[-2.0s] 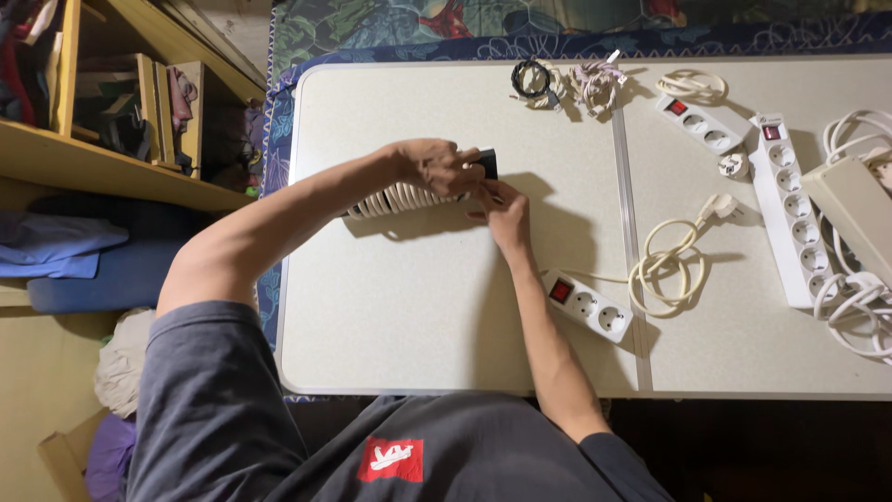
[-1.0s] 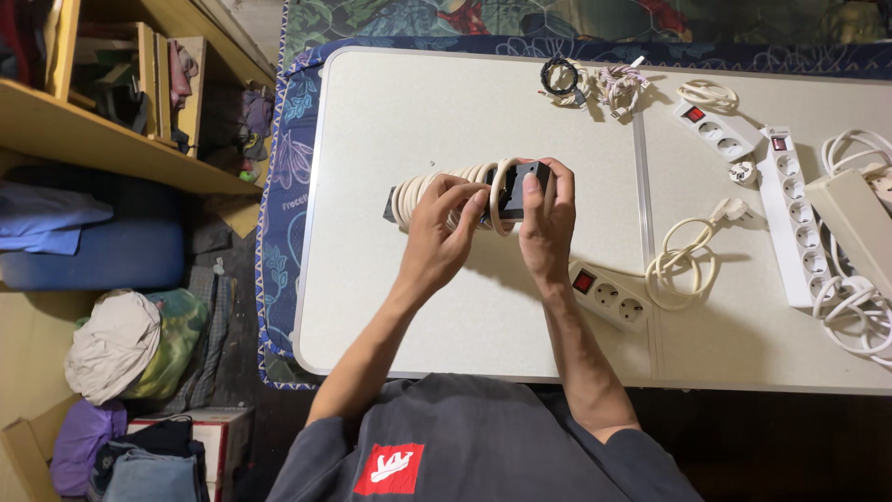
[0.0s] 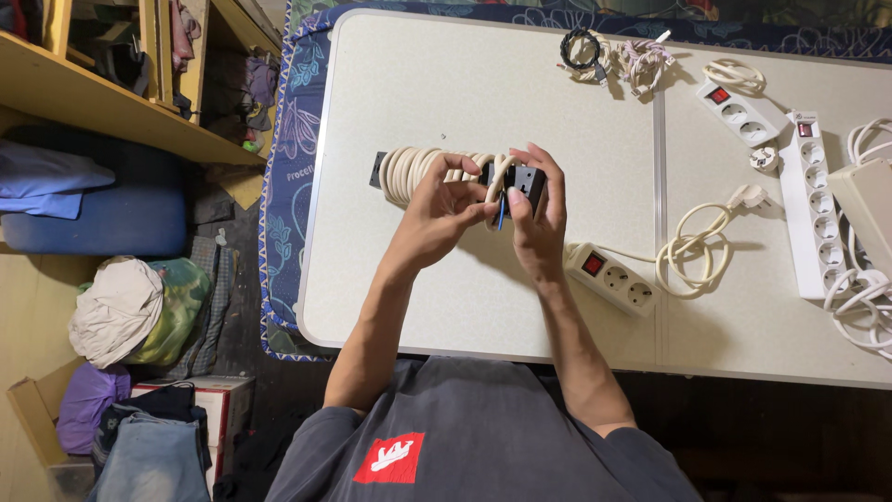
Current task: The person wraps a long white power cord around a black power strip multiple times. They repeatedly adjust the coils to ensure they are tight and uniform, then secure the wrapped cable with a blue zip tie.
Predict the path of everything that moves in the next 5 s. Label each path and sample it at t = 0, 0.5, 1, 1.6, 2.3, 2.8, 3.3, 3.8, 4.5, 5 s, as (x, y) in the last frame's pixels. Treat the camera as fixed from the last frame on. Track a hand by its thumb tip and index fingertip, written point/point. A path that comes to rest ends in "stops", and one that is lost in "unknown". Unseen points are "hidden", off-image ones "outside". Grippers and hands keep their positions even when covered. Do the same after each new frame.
black and white power strip bundle wrapped in white cord: (457, 180) (454, 183) (451, 186) (441, 178) (438, 169) (454, 144) (465, 154) (464, 165) (467, 150) (466, 143)
left hand: (492, 205)/(479, 169) (480, 199)/(485, 154) (488, 192)/(491, 163) (483, 190)/(462, 159) (476, 172)/(489, 144) (492, 130)/(500, 113) (529, 155)/(533, 137) (496, 127)/(496, 127) (528, 171)/(535, 163) (537, 175)/(535, 144)
right hand: (514, 197)/(530, 153) (505, 206)/(518, 165) (504, 197)/(507, 166) (491, 194)/(487, 173) (494, 170)/(490, 159) (469, 189)/(511, 154) (528, 185)/(529, 176) (530, 220)/(527, 219) (538, 183)/(532, 182) (546, 150)/(546, 153)

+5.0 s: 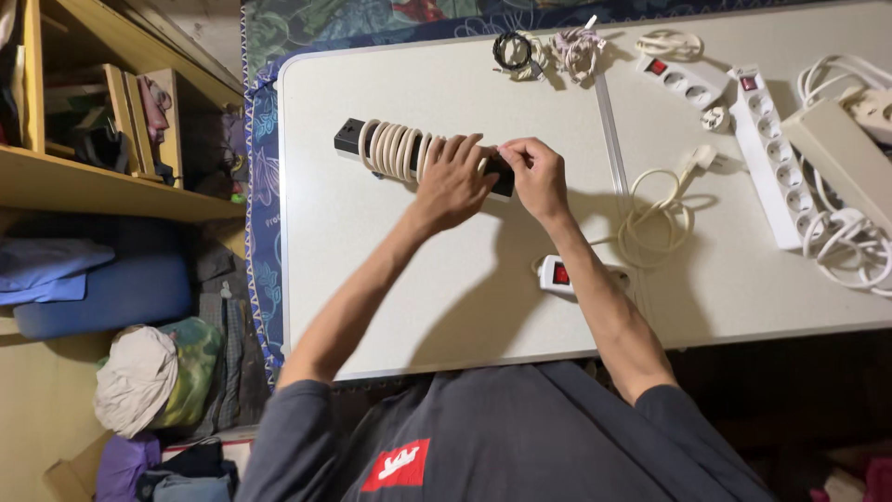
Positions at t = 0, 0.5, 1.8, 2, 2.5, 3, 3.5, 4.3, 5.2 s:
left hand: (497, 176)/(489, 147) (471, 226)/(490, 146) (483, 158)/(473, 138) (478, 156)/(481, 138) (472, 148)/(475, 134) (468, 144)/(471, 140) (477, 150)/(478, 149) (413, 193)/(417, 133) (467, 193)/(400, 138)
right hand: (505, 149)/(505, 152) (503, 142)/(501, 141) (481, 199)/(487, 203) (478, 196)/(485, 203) (474, 192)/(482, 203) (470, 171)/(475, 193) (478, 188)/(485, 197) (530, 169)/(544, 147) (402, 156)/(452, 44)

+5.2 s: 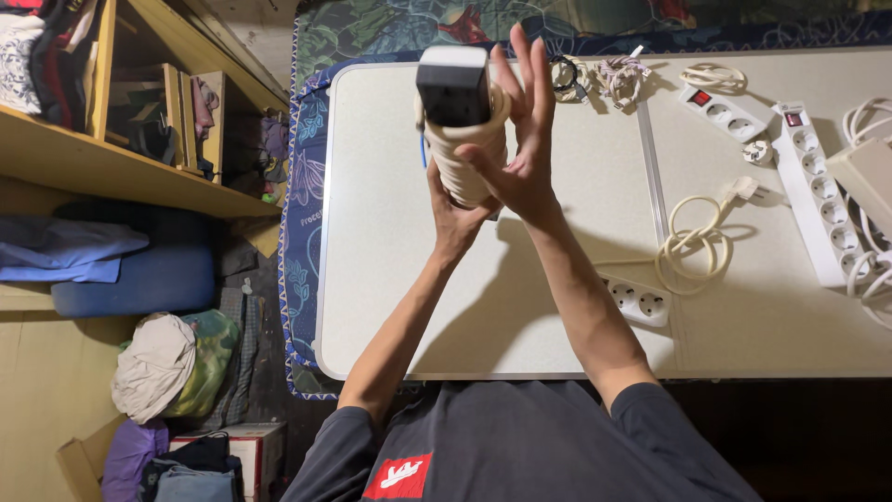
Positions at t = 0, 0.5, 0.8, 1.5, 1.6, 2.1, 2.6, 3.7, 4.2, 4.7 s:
black and white power strip bundle wrapped in white cord: (464, 144) (497, 165) (501, 164) (489, 185) (494, 188) (495, 191) (429, 206) (436, 211) (425, 194) (376, 135)
left hand: (504, 197)/(443, 141) (421, 159)/(448, 105) (461, 147)/(489, 124) (449, 168)/(466, 136) (452, 173)/(467, 142) (455, 212)/(454, 154) (447, 224)/(430, 192) (396, 185)/(424, 172) (387, 168)/(417, 173) (362, 153)/(356, 131)
right hand: (456, 152)/(515, 49) (510, 159)/(518, 111) (507, 176)/(518, 139) (533, 160)/(502, 142) (535, 162)/(502, 144) (556, 168)/(530, 121) (476, 236)/(455, 180) (452, 181)/(466, 147) (428, 211)/(448, 153) (383, 162)/(410, 104)

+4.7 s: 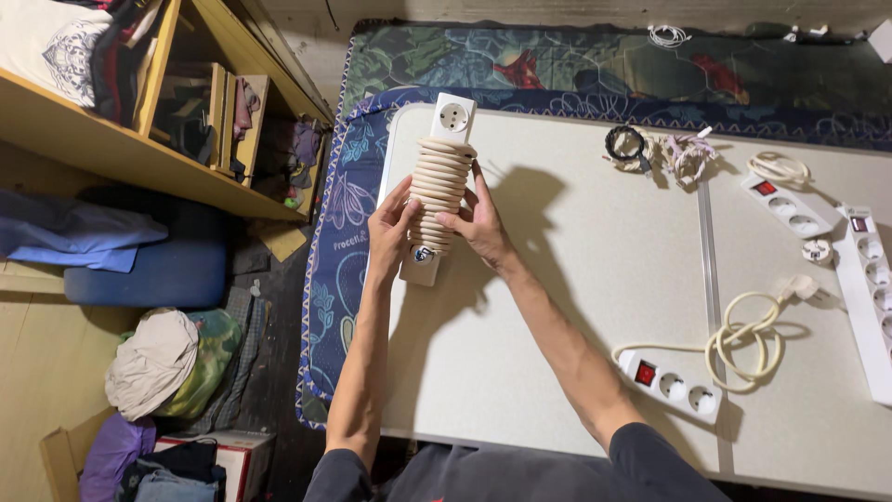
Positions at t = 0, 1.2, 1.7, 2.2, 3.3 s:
black and white power strip bundle wrapped in white cord: (439, 191) (418, 159) (427, 153) stops
left hand: (416, 202)/(411, 175) (407, 175)/(395, 160) (381, 178)/(379, 163) (460, 209)/(467, 189) (640, 261)/(648, 255)
right hand: (441, 217)/(473, 159) (427, 175)/(446, 149) (455, 183)/(455, 178) (495, 211)/(484, 196) (679, 303)/(654, 284)

